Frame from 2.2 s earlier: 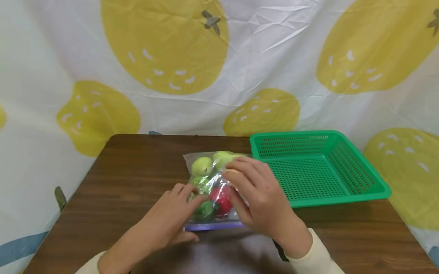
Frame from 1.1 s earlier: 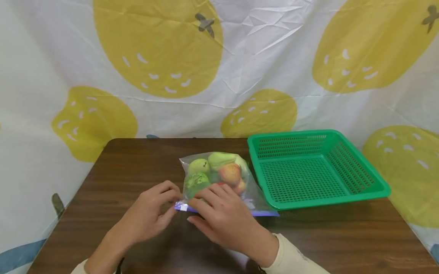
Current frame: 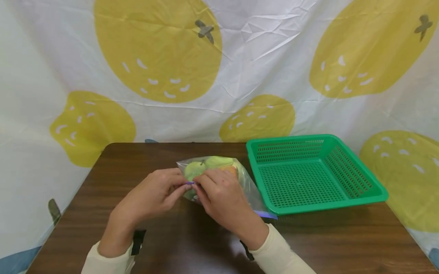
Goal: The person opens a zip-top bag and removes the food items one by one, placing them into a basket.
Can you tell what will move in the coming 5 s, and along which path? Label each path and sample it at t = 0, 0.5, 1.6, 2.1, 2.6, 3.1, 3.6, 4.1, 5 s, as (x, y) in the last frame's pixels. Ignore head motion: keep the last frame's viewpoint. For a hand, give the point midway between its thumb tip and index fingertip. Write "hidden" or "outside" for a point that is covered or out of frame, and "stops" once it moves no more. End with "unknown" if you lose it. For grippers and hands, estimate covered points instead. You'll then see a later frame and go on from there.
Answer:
clear zip-top bag with purple zipper: (215, 178) (214, 178) (206, 180) (203, 179) (202, 175) (202, 172) (204, 173) (205, 179) (204, 182)
red bell pepper: hidden hidden (207, 197) (211, 190) (211, 183) (208, 179) (209, 181) (210, 186) (214, 191)
smooth green avocado: hidden hidden (194, 186) (189, 180) (187, 177) (184, 174) (185, 175) (187, 184) (191, 185)
yellow and red round fruit: (228, 171) (229, 170) hidden hidden (215, 162) (213, 160) (214, 163) (214, 167) (213, 172)
left hand: (189, 185) (188, 185) (172, 173) (166, 171) (162, 168) (159, 166) (157, 170) (176, 180) (181, 169)
right hand: (193, 181) (197, 178) (205, 177) (216, 174) (230, 168) (246, 161) (251, 161) (244, 168) (221, 182)

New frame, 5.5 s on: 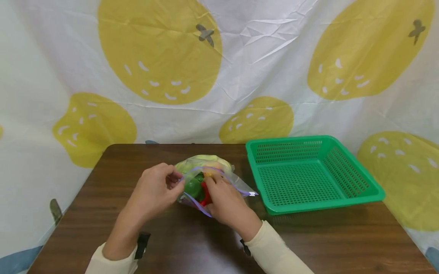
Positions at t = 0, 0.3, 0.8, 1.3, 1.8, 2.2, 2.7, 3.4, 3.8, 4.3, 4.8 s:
red bell pepper: (209, 193) (207, 197) (205, 197) (205, 196) (208, 191) (208, 190) (212, 194) (240, 169) (259, 158) (264, 151) (267, 155)
smooth green avocado: (193, 188) (191, 192) (189, 195) (187, 192) (184, 189) hidden hidden (203, 194) stops
left hand: (182, 180) (182, 185) (174, 193) (173, 188) (172, 180) (173, 178) (173, 178) stops
right hand: (203, 189) (201, 193) (201, 193) (201, 191) (206, 185) (207, 184) (210, 189) (239, 167) (255, 158) (257, 151) (261, 156)

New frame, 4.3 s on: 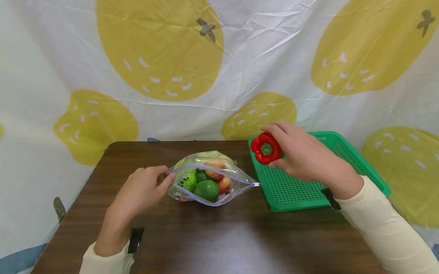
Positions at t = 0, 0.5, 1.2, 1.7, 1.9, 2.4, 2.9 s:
red bell pepper: (267, 148) (270, 152) (267, 156) (266, 155) (266, 157) stops
right hand: (260, 148) (264, 153) (261, 154) (259, 153) (260, 156) (259, 155) (258, 139)

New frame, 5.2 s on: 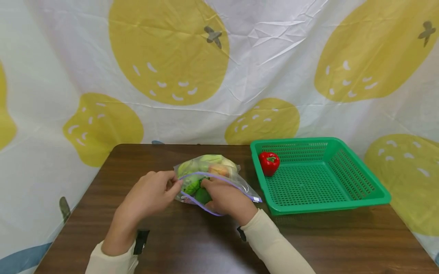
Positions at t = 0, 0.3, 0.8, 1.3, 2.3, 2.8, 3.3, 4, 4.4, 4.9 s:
smooth green avocado: (204, 196) (206, 196) (207, 195) (209, 196) (215, 194) (222, 188) (240, 173) (261, 159) (268, 153) (272, 159)
right hand: (204, 193) (204, 192) (206, 191) (210, 194) (210, 189) (218, 185) (232, 172) (254, 158) (265, 156) (265, 158)

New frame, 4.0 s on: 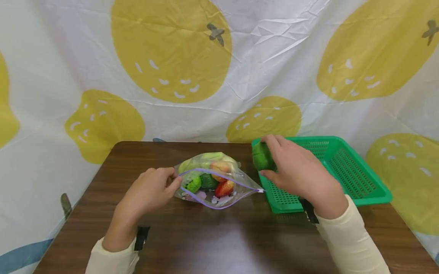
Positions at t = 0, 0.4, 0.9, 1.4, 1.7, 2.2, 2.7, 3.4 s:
smooth green avocado: (263, 157) (270, 151) (273, 158) (271, 171) (272, 175) (274, 181) stops
right hand: (256, 156) (267, 154) (267, 156) (262, 167) (262, 172) stops

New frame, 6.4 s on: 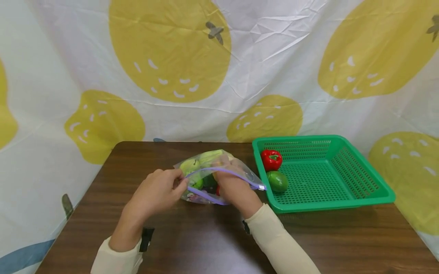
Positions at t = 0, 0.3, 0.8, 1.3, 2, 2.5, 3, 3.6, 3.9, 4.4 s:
yellow and red round fruit: hidden (218, 179) (219, 178) (219, 178) (221, 179) (228, 176) (239, 171) (250, 168) (252, 166) (262, 165)
right hand: (215, 173) (215, 181) (212, 179) (213, 182) (216, 186) (220, 181) (231, 167) (241, 167) (244, 166) (256, 168)

